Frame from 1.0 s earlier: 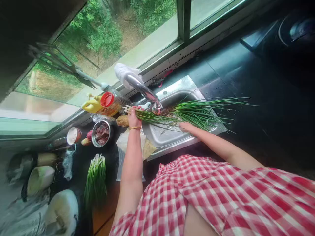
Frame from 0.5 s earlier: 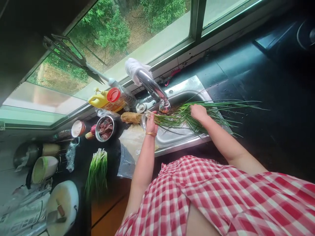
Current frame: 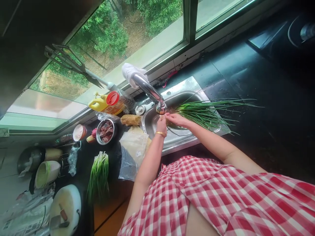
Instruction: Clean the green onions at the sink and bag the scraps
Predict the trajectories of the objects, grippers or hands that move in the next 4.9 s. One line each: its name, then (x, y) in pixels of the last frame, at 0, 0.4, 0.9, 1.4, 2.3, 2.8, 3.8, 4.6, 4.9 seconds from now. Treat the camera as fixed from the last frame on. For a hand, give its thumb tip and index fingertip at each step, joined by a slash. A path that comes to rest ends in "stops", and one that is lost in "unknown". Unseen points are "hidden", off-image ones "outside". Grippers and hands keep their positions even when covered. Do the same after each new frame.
small bunch of green onions: (175, 117) (152, 124) (143, 130) (58, 191) hidden hidden hidden hidden hidden
bunch of green onions: hidden hidden hidden (169, 112) (164, 133) (168, 128) (166, 128) (162, 135) (164, 135)
left hand: (165, 113)/(166, 114) (133, 112)/(137, 114) (125, 120)/(130, 122) (44, 169)/(49, 171) (119, 142)/(115, 141) unknown
right hand: (166, 116)/(168, 122) (177, 129)/(177, 129) unknown

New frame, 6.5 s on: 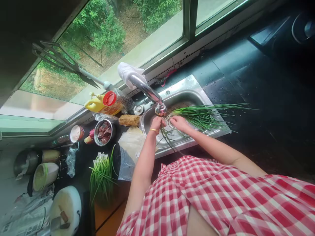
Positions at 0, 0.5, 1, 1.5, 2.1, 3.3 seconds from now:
left hand: (165, 114)/(166, 114) (168, 120)/(168, 119) (169, 121)/(167, 117) (167, 121)/(166, 117) (167, 118)/(165, 121) (165, 121)/(163, 124)
right hand: (168, 121)/(169, 125) (166, 117)/(168, 122) (165, 118)/(168, 122) (170, 114)/(171, 116) (164, 116)/(167, 118) (172, 126)/(172, 122)

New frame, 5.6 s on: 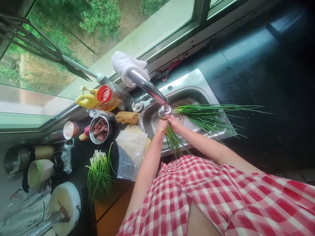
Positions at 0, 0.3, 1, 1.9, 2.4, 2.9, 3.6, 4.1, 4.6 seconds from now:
bunch of green onions: (172, 137) (170, 140) (166, 142) (173, 130) (168, 120) (175, 118) (71, 150) (97, 169) hidden
thick bunch of long green onions: (204, 115) (204, 115) (204, 115) (204, 115) (204, 115) (204, 115) (204, 115) (194, 119) (185, 115)
left hand: (168, 116)/(168, 115) (170, 119)/(170, 119) (161, 123)/(161, 124) (167, 108)/(165, 107) (142, 102)/(146, 101) (165, 108)/(167, 111) (40, 138)/(45, 139) (95, 162)/(89, 163) (139, 119)/(140, 113)
right hand: (165, 116)/(165, 116) (168, 109)/(168, 112) (166, 124)/(167, 125) (167, 115)/(164, 112) (179, 122)/(182, 125) (172, 123)/(169, 111) unknown

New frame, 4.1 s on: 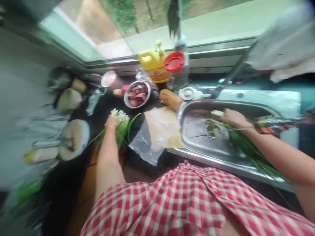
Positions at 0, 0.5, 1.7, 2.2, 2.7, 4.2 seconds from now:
thick bunch of long green onions: (244, 141) (251, 132) (194, 139) (197, 141) (200, 137) (199, 140)
left hand: (117, 121)/(111, 118) (199, 108)/(199, 101) (208, 117)/(205, 119) (218, 129)/(213, 130) (217, 131)/(213, 129) (212, 120)/(208, 122)
right hand: (213, 114)/(219, 115) (251, 76)/(252, 83) (218, 131)/(219, 133) (216, 131)/(216, 133) (222, 123)/(218, 126) (219, 127)/(217, 128)

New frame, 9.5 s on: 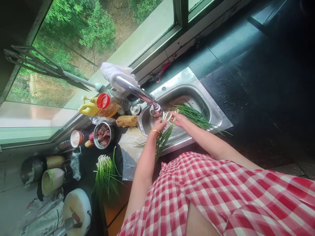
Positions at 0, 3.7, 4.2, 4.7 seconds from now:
thick bunch of long green onions: (164, 134) (134, 133) (88, 193) hidden
left hand: (169, 121)/(166, 123) (147, 122)/(150, 117) (93, 178)/(88, 173) (112, 151)/(109, 147)
right hand: (170, 112)/(170, 113) (176, 99)/(180, 98) unknown

